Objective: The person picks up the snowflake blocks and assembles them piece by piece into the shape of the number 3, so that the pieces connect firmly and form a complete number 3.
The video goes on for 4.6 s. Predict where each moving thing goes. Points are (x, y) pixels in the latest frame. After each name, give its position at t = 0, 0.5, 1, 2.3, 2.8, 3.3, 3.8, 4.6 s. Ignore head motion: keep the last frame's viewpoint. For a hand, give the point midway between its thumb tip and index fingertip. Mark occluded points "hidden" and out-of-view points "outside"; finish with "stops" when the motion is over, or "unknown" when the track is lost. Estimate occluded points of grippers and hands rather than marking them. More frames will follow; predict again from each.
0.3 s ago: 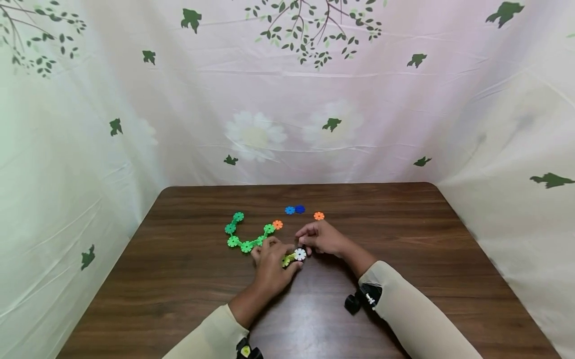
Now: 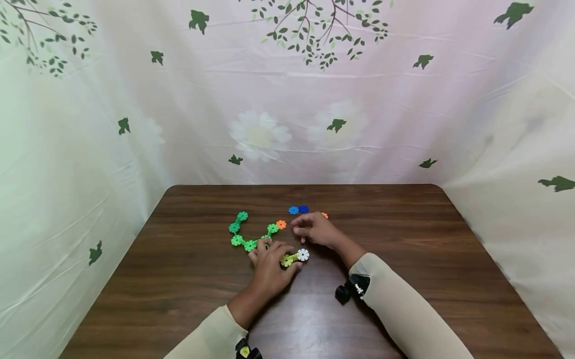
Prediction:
orange snowflake block: (281, 224) (281, 224) (287, 228) (297, 230) (308, 236) (312, 240) (311, 243) (309, 247)
right hand: (296, 230) (289, 227) (294, 229) (301, 232) (311, 238) (316, 243) (315, 247) (313, 251)

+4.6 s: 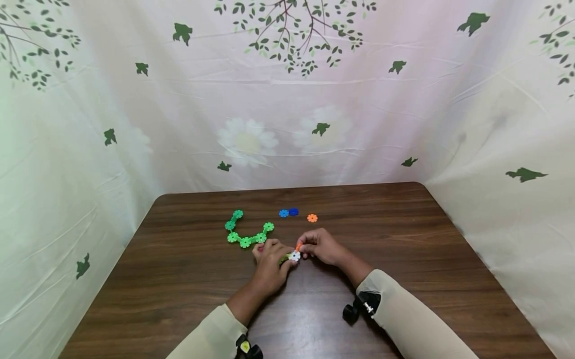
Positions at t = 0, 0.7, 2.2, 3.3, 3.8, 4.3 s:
orange snowflake block: (312, 217) (312, 217) (311, 217) (313, 223) (312, 231) (308, 240)
right hand: (302, 252) (304, 253) (315, 219) (315, 222) (314, 232) (310, 241)

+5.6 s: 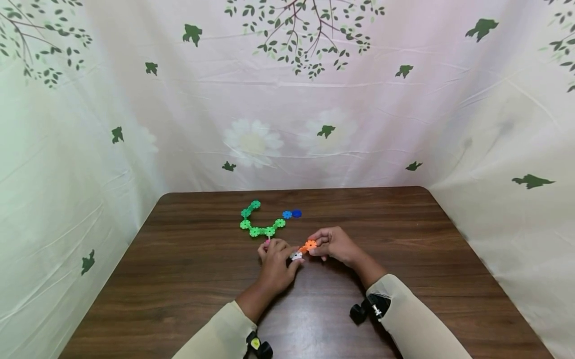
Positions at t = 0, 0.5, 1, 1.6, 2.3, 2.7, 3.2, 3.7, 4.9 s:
orange snowflake block: (304, 249) (303, 250) (302, 257) (300, 258) (299, 263) (298, 264) (297, 265) (296, 264) (293, 273)
orange snowflake block: (311, 244) (310, 246) (309, 254) (308, 256) (306, 261) (306, 262) (305, 262) (304, 262) (301, 272)
dark blue snowflake block: (297, 213) (297, 213) (297, 213) (297, 213) (297, 213) (296, 212) (297, 213) (299, 217) (306, 248)
left hand: (306, 257) (307, 260) (305, 263) (304, 265) (308, 267) (309, 268) (310, 267) (308, 268) (305, 277)
right hand: (313, 248) (312, 251) (314, 246) (310, 230) (303, 216) (302, 213) (301, 213) (304, 219) (313, 248)

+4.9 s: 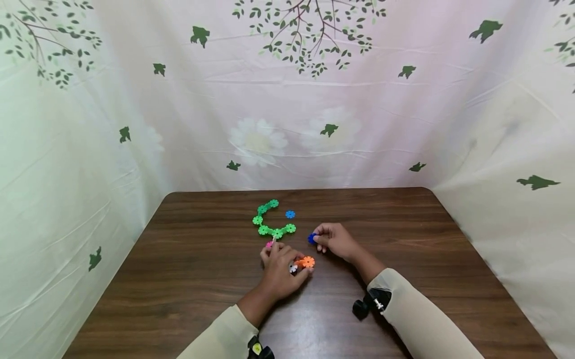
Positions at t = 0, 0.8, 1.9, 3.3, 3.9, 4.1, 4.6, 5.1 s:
orange snowflake block: (300, 263) (299, 262) (304, 252) (304, 257) stops
orange snowflake block: (308, 262) (308, 260) (312, 251) (312, 260) (312, 258) (311, 259) stops
dark blue snowflake block: (312, 239) (312, 250) (316, 242) (319, 251) (318, 251) (317, 252) (316, 256) (315, 257)
left hand: (312, 267) (311, 265) (315, 255) (315, 263) (321, 260) (318, 260) (316, 264) (315, 266)
right hand: (318, 240) (317, 253) (319, 248) (321, 236) (311, 222) (306, 217) (300, 212) (299, 212)

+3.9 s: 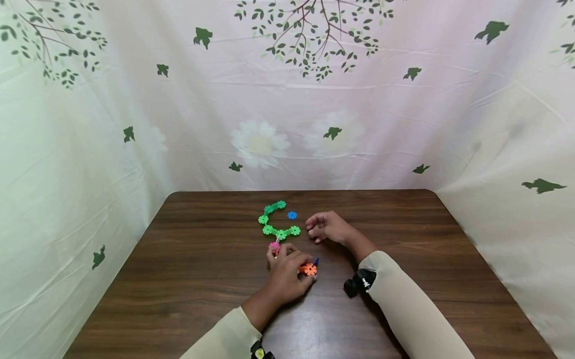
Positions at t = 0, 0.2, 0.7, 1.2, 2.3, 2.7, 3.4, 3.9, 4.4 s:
orange snowflake block: (310, 269) (309, 271) (306, 273) (306, 274) (305, 273) (303, 271) (302, 267) stops
light blue snowflake block: (292, 215) (292, 215) (292, 215) (292, 215) (295, 219) (304, 221) (317, 228) (317, 242) (317, 253)
right hand: (312, 231) (307, 225) (302, 220) (301, 220) (300, 221) (309, 222) (318, 227) (320, 242) (320, 255)

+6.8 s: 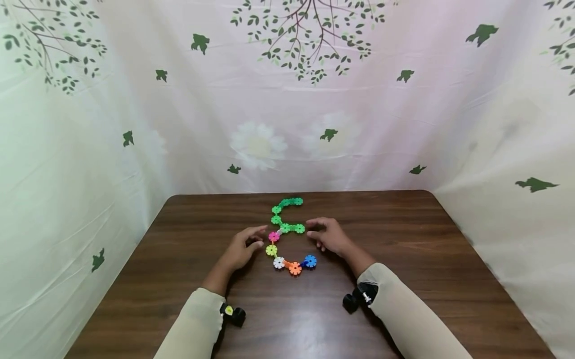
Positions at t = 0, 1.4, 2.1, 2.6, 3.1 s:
orange snowflake block: (287, 265) (290, 262) (297, 249) (296, 229) (300, 208)
orange snowflake block: (295, 268) (299, 266) (307, 254) (307, 232) (312, 210)
dark blue snowflake block: (304, 264) (306, 263) (315, 251) (313, 236) (318, 218)
light blue snowflake block: (310, 261) (312, 260) (320, 252) (321, 238) (325, 222)
left hand: (269, 236) (276, 233) (279, 229) (279, 223) (279, 220)

